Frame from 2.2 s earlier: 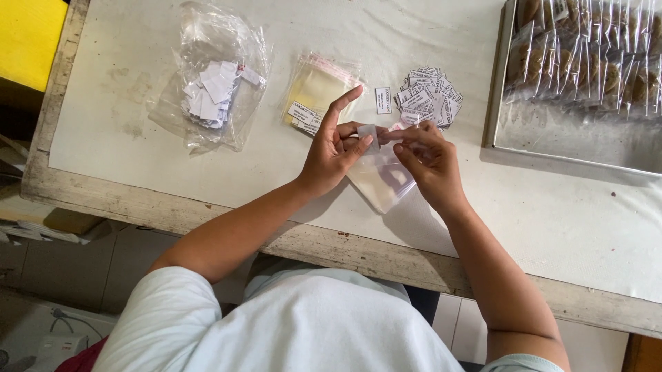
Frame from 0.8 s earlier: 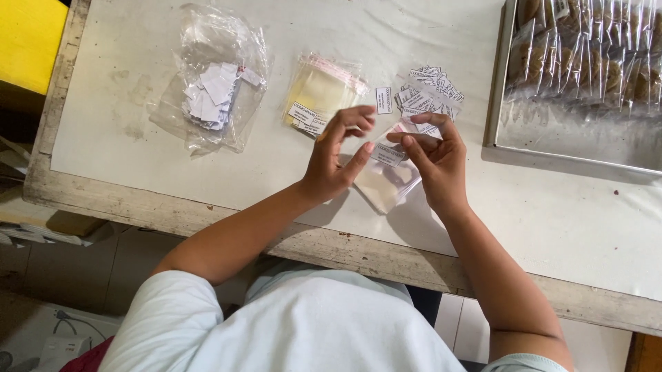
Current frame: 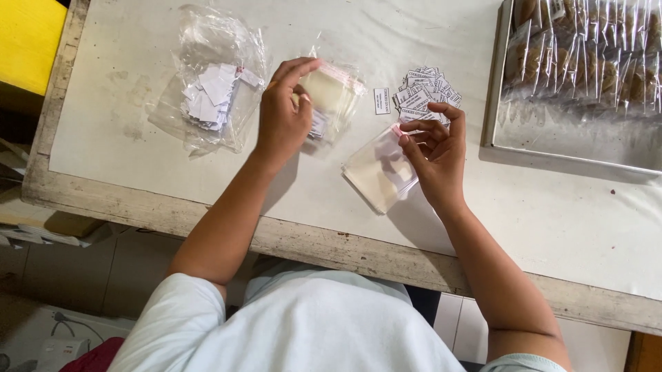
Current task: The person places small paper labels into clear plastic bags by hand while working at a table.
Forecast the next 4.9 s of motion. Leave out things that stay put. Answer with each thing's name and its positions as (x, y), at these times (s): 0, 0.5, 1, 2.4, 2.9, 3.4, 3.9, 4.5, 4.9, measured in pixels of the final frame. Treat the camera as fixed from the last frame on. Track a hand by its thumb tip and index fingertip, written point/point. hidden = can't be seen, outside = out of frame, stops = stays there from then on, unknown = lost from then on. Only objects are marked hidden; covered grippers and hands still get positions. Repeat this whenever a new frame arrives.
left hand: (301, 95)/(320, 63) (304, 108)/(300, 79) (368, 164)/(361, 146) (365, 138)/(369, 141) (373, 150)/(369, 124) stops
right hand: (402, 137)/(429, 112) (413, 130)/(439, 104) (427, 126)/(446, 104) (406, 132)/(414, 123) (437, 112)/(439, 108) (434, 128)/(434, 116) (434, 127)/(437, 112) (437, 124)/(442, 122) (440, 114)/(444, 108)

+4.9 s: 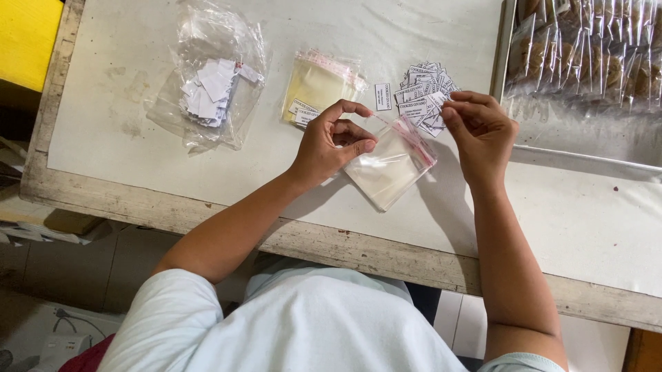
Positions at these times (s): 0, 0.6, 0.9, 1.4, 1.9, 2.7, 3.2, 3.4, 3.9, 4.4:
clear plastic bag with pink strip: (391, 155) (388, 153) (388, 153) (388, 153) (386, 152) (396, 138) (392, 152) (391, 149) (390, 154) (388, 156)
small white printed label: (446, 110) (406, 132) (393, 132) (385, 140) (373, 144) (385, 125) (388, 137) (390, 132) (387, 136) (382, 142)
left hand: (373, 146)/(369, 117) (375, 148)/(371, 118) (374, 148)/(370, 117) (373, 149)/(372, 119) (371, 137)/(366, 112) (369, 135)/(353, 101) (374, 139)/(363, 122) (374, 139)/(368, 135) (378, 146)/(383, 130) (381, 154)/(388, 129)
right hand: (441, 110)/(446, 104) (410, 135)/(423, 137) (405, 139)/(409, 136) (399, 143)/(402, 139) (392, 146)/(388, 144) (420, 138)/(397, 131) (389, 148)/(392, 135) (391, 147)/(405, 137) (386, 140)/(391, 139) (388, 150)/(391, 147)

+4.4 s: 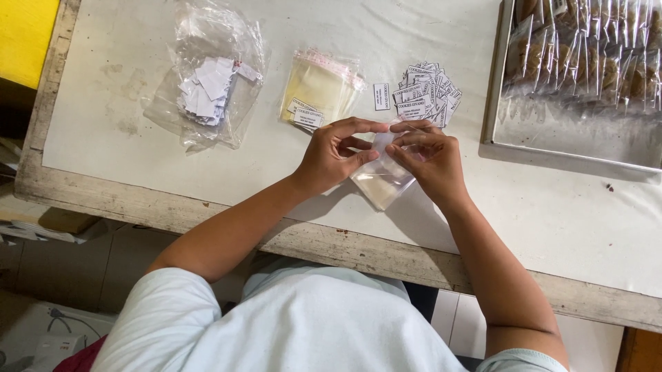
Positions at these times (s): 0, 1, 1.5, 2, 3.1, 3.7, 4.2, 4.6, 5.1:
clear plastic bag with pink strip: (388, 155) (388, 151) (388, 151) (390, 145) (406, 129) (394, 138) (329, 103) (325, 98) (323, 89)
small white printed label: (382, 142) (369, 142) (366, 140) (364, 133) (389, 149) (392, 159) (319, 122) (314, 124) (302, 114)
left hand: (381, 153)/(388, 128) (381, 166)/(388, 120) (378, 151)/(388, 113) (368, 138)/(356, 88) (356, 143)/(373, 102) (372, 140)/(354, 101) (304, 93)/(324, 64) (290, 107)/(312, 65) (372, 155)/(367, 131)
right hand: (388, 149)/(391, 146) (390, 149)/(385, 137) (393, 149)/(383, 136) (398, 141)/(394, 128) (415, 130)/(410, 117) (407, 131)/(423, 113) (423, 124)/(442, 108) (426, 122)/(443, 106) (424, 121)/(436, 105)

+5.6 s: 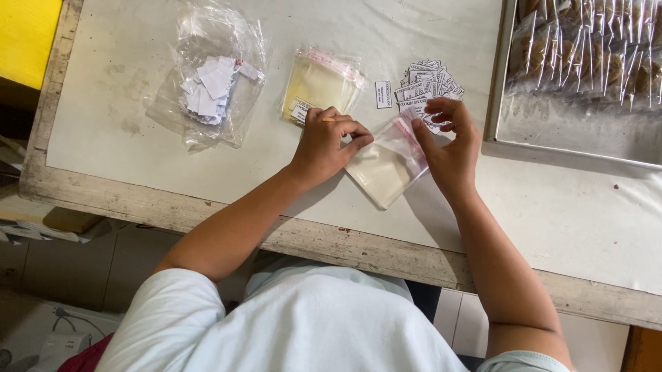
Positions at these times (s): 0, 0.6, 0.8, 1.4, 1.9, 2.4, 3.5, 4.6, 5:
small white printed label: hidden hidden hidden hidden (433, 115) (436, 115) (453, 109) (428, 129) (401, 137)
left hand: (371, 137)/(368, 136) (373, 134)/(367, 140) (374, 136)/(369, 142) (375, 143)/(373, 119) (375, 139)/(371, 112) (375, 141)/(371, 113) (373, 140)/(370, 113) (376, 141)/(365, 107) (379, 148)/(374, 114)
right hand: (412, 121)/(430, 104) (424, 113)/(419, 112) (414, 121)/(418, 117) (446, 107)/(440, 95) (431, 119)/(438, 109) (432, 118)/(440, 107) (451, 105)/(452, 103) (433, 131)/(458, 130) (408, 139)/(418, 131)

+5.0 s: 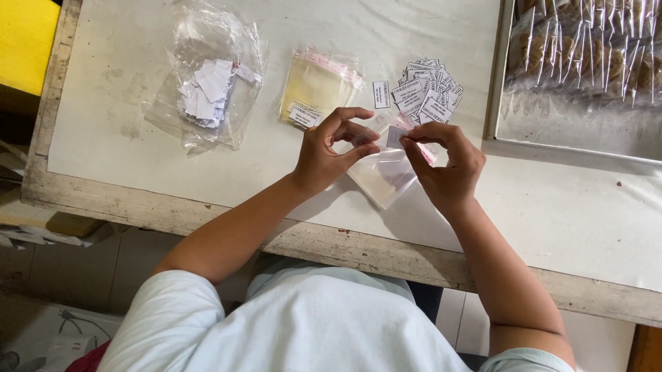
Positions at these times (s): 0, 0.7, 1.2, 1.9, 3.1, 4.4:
clear plastic bag with pink strip: (387, 154) (387, 151) (386, 153) (401, 136) (388, 152) (388, 152)
small white printed label: (398, 137) (382, 144) (374, 145) (396, 117) (385, 133) (376, 135)
left hand: (376, 149)/(371, 114) (372, 141)/(367, 109) (371, 141)/(368, 110) (371, 136)/(358, 94) (373, 140)/(378, 120) (375, 145)/(378, 118)
right hand: (406, 139)/(415, 131) (399, 138)/(400, 130) (387, 146)/(383, 137) (410, 129)/(410, 120) (398, 137)/(397, 125) (389, 143)/(391, 134)

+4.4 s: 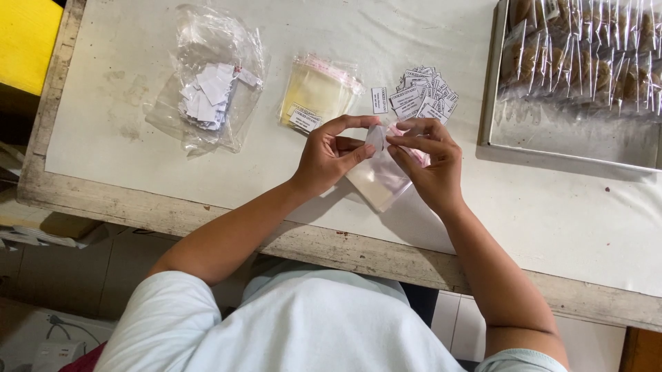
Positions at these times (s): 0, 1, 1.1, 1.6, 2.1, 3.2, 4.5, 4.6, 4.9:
clear plastic bag with pink strip: (387, 156) (388, 153) (388, 153) (384, 154) (386, 153) (391, 135) (372, 138) (330, 110) (325, 100)
small white printed label: (375, 139) (370, 136) (368, 137) (361, 140) (361, 139) (359, 132) (359, 158) (332, 130) (309, 123)
left hand: (374, 150)/(377, 123) (376, 154)/(378, 120) (376, 155)/(380, 119) (378, 158)/(381, 121) (368, 140)/(372, 99) (358, 124)/(366, 104) (355, 127)/(341, 94) (324, 92)/(302, 63) (298, 89)/(284, 45)
right hand: (388, 147)/(390, 139) (387, 152)/(382, 141) (388, 154)/(382, 141) (389, 157)/(376, 144) (389, 151)/(377, 141) (431, 120)/(442, 114) (392, 146)/(402, 120) (403, 137)/(415, 117) (414, 128)/(426, 113)

